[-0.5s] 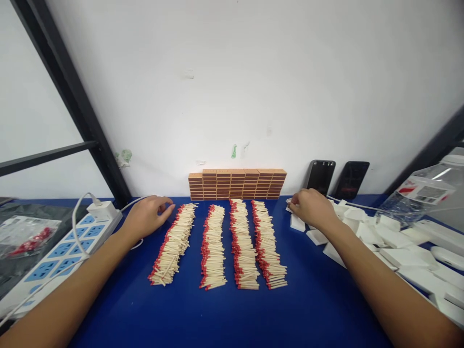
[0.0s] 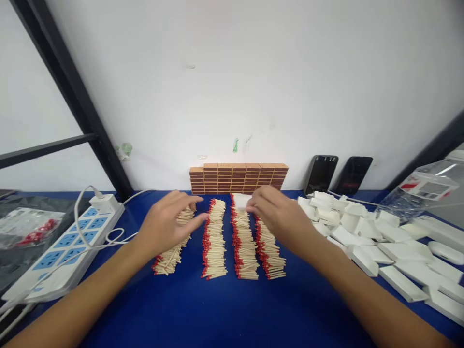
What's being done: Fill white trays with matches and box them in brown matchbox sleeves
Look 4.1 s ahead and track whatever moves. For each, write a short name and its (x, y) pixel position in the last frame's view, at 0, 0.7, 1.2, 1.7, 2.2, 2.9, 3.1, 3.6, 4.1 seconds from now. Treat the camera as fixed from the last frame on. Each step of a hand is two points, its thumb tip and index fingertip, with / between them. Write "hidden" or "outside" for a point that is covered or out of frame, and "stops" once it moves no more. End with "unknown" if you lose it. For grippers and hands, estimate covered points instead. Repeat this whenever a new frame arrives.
white matchbox tray: (241, 201) (223, 227) (215, 213) (217, 214) (217, 216) (218, 218) (220, 221) (228, 234) (223, 223)
red-tipped match: hidden hidden hidden hidden hidden (246, 219) (245, 219) (230, 237) hidden
left hand: (204, 216)/(204, 203) (220, 237)/(221, 219) (207, 223)/(211, 208) (208, 225)/(212, 209) (209, 226)/(212, 211) (212, 228)/(213, 212) (214, 232)/(217, 217) (224, 245)/(228, 229) (217, 234)/(219, 218)
right hand: (250, 206)/(249, 209) (234, 234)/(229, 240) (253, 210)/(251, 208) (247, 221)/(250, 222) (246, 223)/(248, 225) (248, 219)/(251, 224) (246, 218)/(249, 224) (234, 232)/(234, 240) (249, 219)/(249, 221)

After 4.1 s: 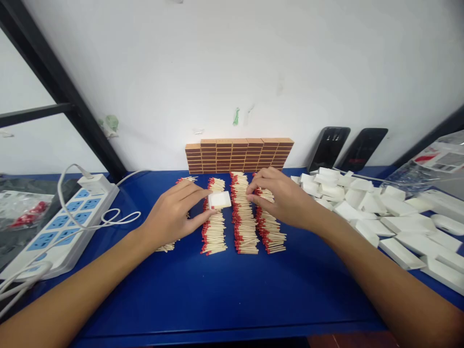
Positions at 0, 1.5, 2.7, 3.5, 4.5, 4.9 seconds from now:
white matchbox tray: (220, 200) (225, 213) (225, 211) (219, 200) (220, 203) (228, 213)
red-tipped match: hidden hidden hidden hidden (244, 210) (229, 206)
left hand: (214, 211)/(216, 195) (222, 223)/(224, 207) (222, 223)/(224, 204) (214, 211)/(214, 195) (214, 214)/(216, 197) (223, 225)/(225, 206)
right hand: (248, 196)/(248, 198) (236, 212)/(238, 216) (235, 211)/(235, 214) (245, 218)/(250, 224) (245, 211)/(252, 217) (234, 208)/(231, 209)

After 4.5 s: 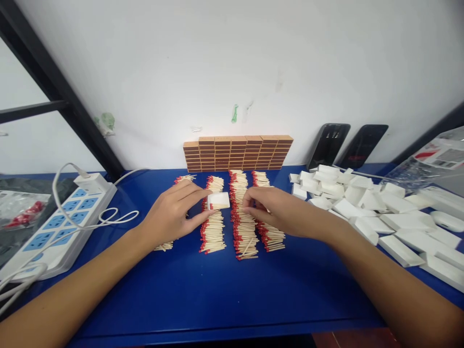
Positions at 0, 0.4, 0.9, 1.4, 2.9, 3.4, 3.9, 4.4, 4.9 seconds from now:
white matchbox tray: (219, 201) (227, 211) (226, 211) (220, 201) (226, 213) (225, 207) (220, 201) stops
red-tipped match: (243, 208) (228, 205) (227, 209) hidden hidden hidden hidden hidden hidden
red-tipped match: hidden hidden hidden (242, 228) (228, 210) hidden hidden hidden hidden
red-tipped match: hidden hidden hidden hidden hidden hidden (243, 222) (244, 219) (242, 212)
left hand: (213, 212)/(215, 195) (222, 223)/(224, 204) (222, 223)/(224, 203) (214, 212)/(214, 196) (222, 225)/(224, 205) (220, 219)/(221, 201) (215, 212)/(214, 197) stops
right hand: (244, 209)/(251, 215) (233, 206)/(230, 207) (228, 209)/(226, 209) (246, 235)/(252, 232) (229, 211)/(229, 212) (236, 202)/(238, 205) (250, 228)/(253, 229) (251, 221)/(254, 222) (246, 213)/(253, 216)

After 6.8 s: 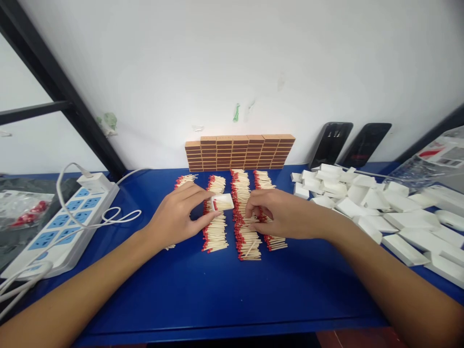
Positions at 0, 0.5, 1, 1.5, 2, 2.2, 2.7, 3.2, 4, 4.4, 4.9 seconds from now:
white matchbox tray: (223, 202) (223, 203) (231, 217) (228, 210) (223, 203) (223, 203) (224, 206) (225, 207) (230, 214) (230, 214) (222, 203)
red-tipped match: hidden (245, 220) (233, 214) hidden hidden hidden hidden hidden hidden hidden hidden
red-tipped match: hidden hidden hidden hidden hidden (245, 223) (240, 212) (244, 206) (230, 209) (230, 210) hidden
left hand: (218, 213)/(217, 197) (218, 215)/(217, 199) (228, 228)/(230, 211) (224, 221)/(225, 203) (219, 214)/(218, 198) (219, 214)/(218, 198) (220, 216)/(219, 201) (221, 217)/(220, 201) (227, 225)/(227, 206) (227, 226)/(227, 207) (218, 213)/(216, 198)
right hand: (254, 226)/(253, 226) (253, 223)/(257, 224) (234, 215)/(238, 216) (240, 210)/(241, 211) (252, 228)/(255, 231) (250, 225)/(255, 227) (244, 213)/(244, 217) (245, 206)/(244, 210) (233, 207)/(231, 210) (233, 210)/(229, 212) (247, 213)/(246, 218)

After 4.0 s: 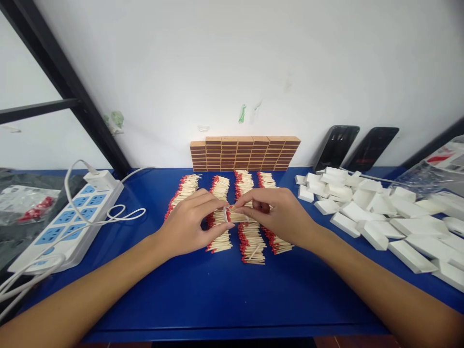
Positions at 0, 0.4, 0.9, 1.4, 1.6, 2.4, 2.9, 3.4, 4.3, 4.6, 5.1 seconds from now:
white matchbox tray: (236, 215) (236, 214) (228, 203) (229, 204) (228, 204) (228, 204) (230, 207) (236, 215) (229, 204) stops
red-tipped match: (254, 252) (254, 252) (254, 252) (254, 252) (254, 252) (254, 252) (248, 235) (237, 215) hidden hidden hidden
left hand: (232, 225)/(233, 206) (232, 226)/(233, 207) (224, 212)/(222, 198) (225, 213)/(223, 199) (225, 214)/(223, 199) (226, 215)/(224, 200) (227, 217)/(226, 201) (232, 227)/(233, 209) (225, 213)/(223, 199) stops
right hand: (239, 208)/(237, 211) (239, 210)/(235, 213) (253, 214)/(252, 219) (254, 219)/(261, 223) (255, 221)/(261, 224) (262, 251)/(262, 257) (250, 234)/(256, 236) (237, 218)/(239, 220) (253, 233)/(259, 234) (252, 228)/(261, 230) (257, 230)/(260, 233)

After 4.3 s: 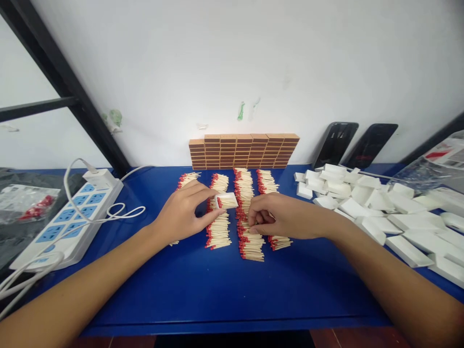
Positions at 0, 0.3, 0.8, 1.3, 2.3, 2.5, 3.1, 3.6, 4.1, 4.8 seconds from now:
red-tipped match: hidden hidden (248, 224) (246, 213) hidden hidden hidden hidden hidden hidden
red-tipped match: hidden hidden hidden hidden (248, 217) (247, 214) (241, 207) hidden hidden hidden
left hand: (223, 211)/(221, 196) (223, 212)/(220, 198) (223, 213)/(222, 198) (225, 214)/(223, 198) (223, 212)/(221, 196) (224, 212)/(222, 197) (229, 220)/(228, 202) (230, 221)/(228, 203) (225, 214)/(223, 199) (225, 214)/(222, 200)
right hand: (251, 230)/(257, 231) (250, 225)/(258, 226) (255, 227)/(258, 230) (248, 217)/(255, 220) (252, 218)/(254, 219) (253, 217)/(255, 218) (242, 209)/(247, 211) (246, 198)/(249, 203) (252, 216)/(257, 218) (253, 219)/(254, 222)

